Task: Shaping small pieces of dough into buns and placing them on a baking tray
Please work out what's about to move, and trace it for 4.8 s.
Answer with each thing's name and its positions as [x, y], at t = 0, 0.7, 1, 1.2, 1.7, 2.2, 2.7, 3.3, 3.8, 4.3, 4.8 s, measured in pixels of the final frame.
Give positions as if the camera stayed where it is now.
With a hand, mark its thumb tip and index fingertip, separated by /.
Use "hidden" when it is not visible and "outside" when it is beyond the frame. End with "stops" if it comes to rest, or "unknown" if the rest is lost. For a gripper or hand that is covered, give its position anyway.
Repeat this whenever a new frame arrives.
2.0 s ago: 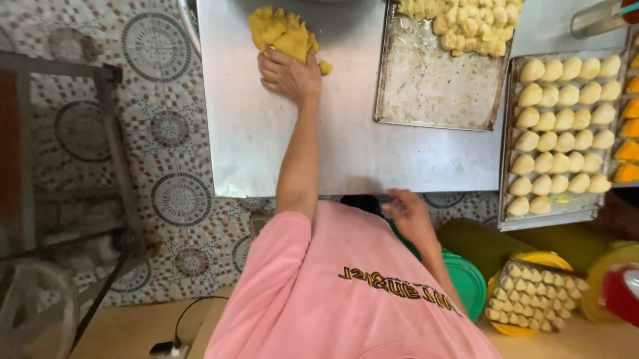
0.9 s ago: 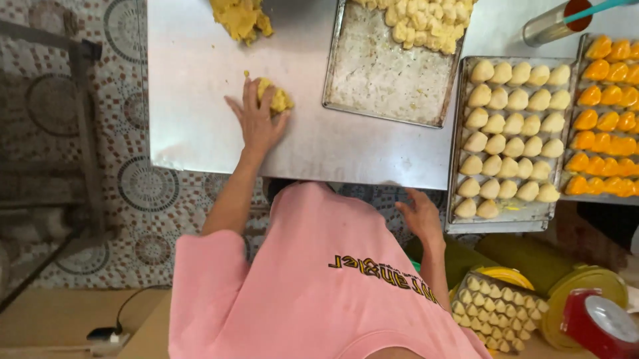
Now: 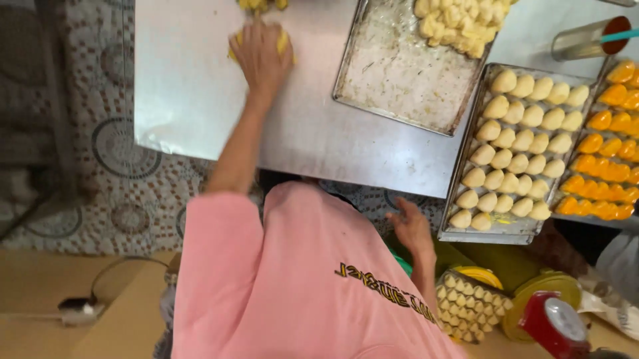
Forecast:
log of yellow filling: [260, 43] [277, 79] [248, 78] [238, 69] [225, 47] [232, 58] [253, 101] [242, 109] [231, 113] [271, 115] [252, 113]
left hand: [290, 45]/[278, 27] [231, 78]/[227, 43] [161, 85]/[161, 61] [164, 76]/[171, 58] [92, 125]/[95, 109] [125, 133]/[126, 116] [243, 124]/[222, 86] [240, 143]/[234, 108] [300, 139]/[304, 113] [290, 120]/[296, 92] [273, 137]/[278, 116]
right hand: [389, 211]/[396, 196] [254, 93]/[282, 62] [223, 70]/[246, 60] [218, 68]/[237, 58] [161, 24]/outside [178, 44]/[193, 0] [241, 132]/[242, 85] [261, 157]/[267, 117] outside unknown

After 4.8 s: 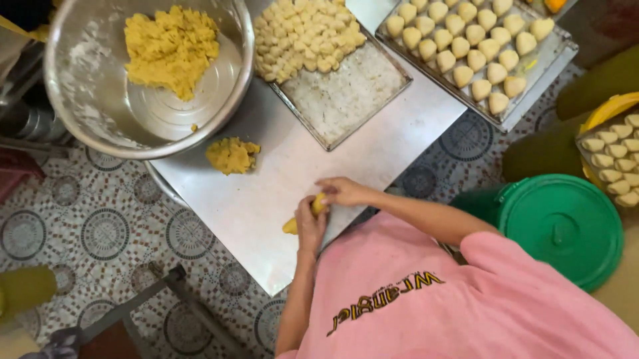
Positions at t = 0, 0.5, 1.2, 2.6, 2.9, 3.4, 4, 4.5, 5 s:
log of yellow filling: [305, 214] [311, 214] [296, 215] [283, 209] [283, 209] [283, 209] [274, 192] [254, 166] [254, 166]
small piece of yellow filling: hidden hidden [340, 163] [326, 162] [349, 110] [354, 100] [433, 120] [461, 125] [456, 76]
left hand: [328, 212]/[316, 199] [330, 214]/[322, 201] [304, 200]/[292, 197] [286, 159]/[285, 146] [350, 121]/[340, 106] [331, 147]/[323, 142] [284, 186]/[266, 188] [345, 75]/[346, 63] [372, 38]/[370, 29]
right hand: [322, 207]/[316, 187] [320, 211]/[320, 202] [335, 169]/[332, 162] [321, 163]/[318, 158] [345, 113]/[339, 109] [347, 96]/[343, 99] [421, 105]/[427, 115] [449, 111]/[442, 118] [437, 80]/[436, 74]

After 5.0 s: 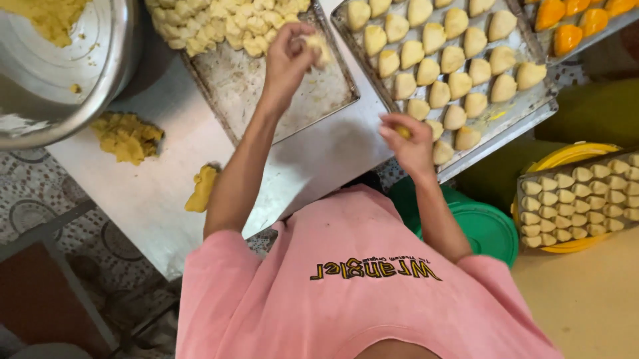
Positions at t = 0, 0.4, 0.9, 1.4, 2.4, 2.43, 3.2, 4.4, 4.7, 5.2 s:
small piece of yellow filling: [402, 131] [303, 180] [288, 219] [313, 198] [293, 219] [294, 215] [291, 226] [245, 234] [229, 244] hidden
pale dough piece (bun): [316, 49] [284, 171] [274, 206] [286, 199] [270, 219] [271, 215] [283, 217] [244, 236] [222, 239] [235, 239]
left hand: [315, 47]/[313, 34] [261, 176]/[269, 173] [212, 182]/[207, 169] [289, 207]/[281, 192] [273, 218]/[272, 218] [272, 213]/[272, 213] [288, 222]/[284, 214] [246, 270]/[216, 223] [203, 242]/[215, 226] [222, 243]/[231, 221]
right hand: [380, 129]/[383, 117] [291, 170]/[289, 162] [277, 209]/[278, 200] [289, 209]/[291, 190] [275, 228]/[279, 217] [279, 224]/[282, 211] [287, 226]/[281, 209] [255, 224]/[251, 211] [232, 249]/[226, 224] [236, 243]/[230, 227]

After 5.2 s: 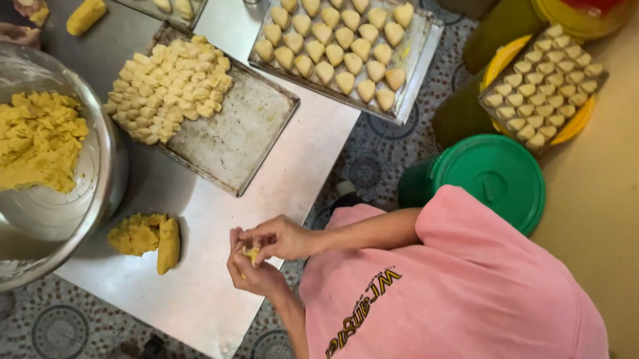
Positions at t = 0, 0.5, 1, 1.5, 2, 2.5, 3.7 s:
log of yellow filling: [168, 244] [168, 244] [168, 244] [168, 244] [168, 244] [168, 244] [229, 225]
pale dough piece (bun): [251, 255] [246, 240] [241, 242] [239, 263] [240, 246] [258, 239] [400, 68]
left hand: [236, 256]/[239, 240] [246, 222]/[230, 220] [269, 239]/[240, 243] [241, 292]/[214, 297] [274, 264]/[257, 249] [203, 267]/[175, 265] [233, 214]/[213, 226]
right hand: [255, 262]/[242, 250] [252, 244]/[237, 232] [265, 249]/[245, 233] [215, 281]/[204, 253] [256, 232]/[248, 238] [258, 240]/[238, 228] [401, 71]/[395, 59]

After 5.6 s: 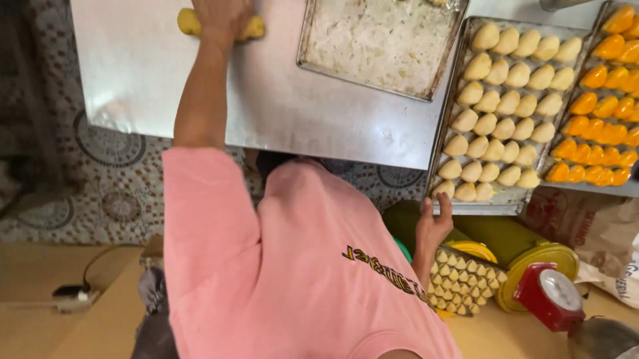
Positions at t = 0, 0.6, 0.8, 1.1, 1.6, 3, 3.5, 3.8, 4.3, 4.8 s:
log of yellow filling: hidden [234, 105] [231, 75] [214, 68] [229, 96] hidden hidden hidden hidden [226, 72]
small piece of yellow filling: hidden hidden hidden hidden hidden [442, 164] [439, 191] [440, 194] [458, 156] [324, 126]
pale dough piece (bun): hidden hidden hidden hidden hidden hidden hidden hidden [473, 35] [294, 104]
right hand: [428, 198]/[438, 191] [248, 159]/[245, 119] [211, 103]/[220, 58] [199, 83]/[228, 30] [257, 109]/[263, 90] [456, 161]/[444, 160] [452, 186]/[443, 187] [451, 190]/[444, 192] [444, 137]/[456, 136] [294, 117]/[308, 103]

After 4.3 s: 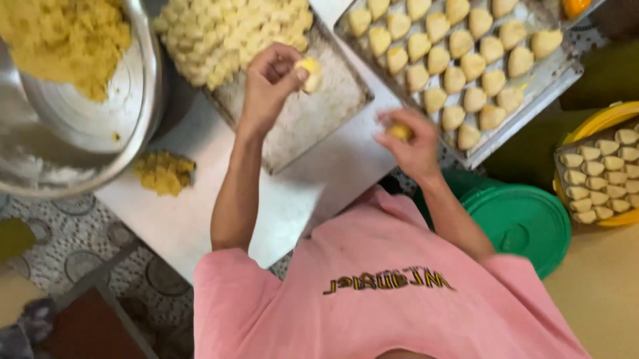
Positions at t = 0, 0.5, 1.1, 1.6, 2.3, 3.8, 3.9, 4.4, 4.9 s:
small piece of yellow filling: [399, 132] [279, 224] [308, 201] [296, 246] [292, 234] hidden hidden hidden hidden
pale dough piece (bun): [308, 75] [256, 227] [293, 207] [287, 239] [292, 236] [296, 198] [293, 199] [291, 201] [289, 203]
left hand: [302, 68]/[297, 59] [265, 228]/[262, 224] [285, 212]/[295, 204] [285, 244]/[286, 236] [291, 268]/[260, 233] [306, 192]/[267, 187] [314, 215]/[280, 207] [259, 261]/[223, 247] [287, 218]/[265, 198]
right hand: [373, 133]/[382, 121] [260, 236]/[260, 222] [309, 212]/[297, 195] [291, 238]/[288, 231] [289, 237]/[286, 225] [311, 209]/[296, 186] [314, 207]/[297, 180] [252, 228]/[250, 198] [282, 196]/[280, 192]

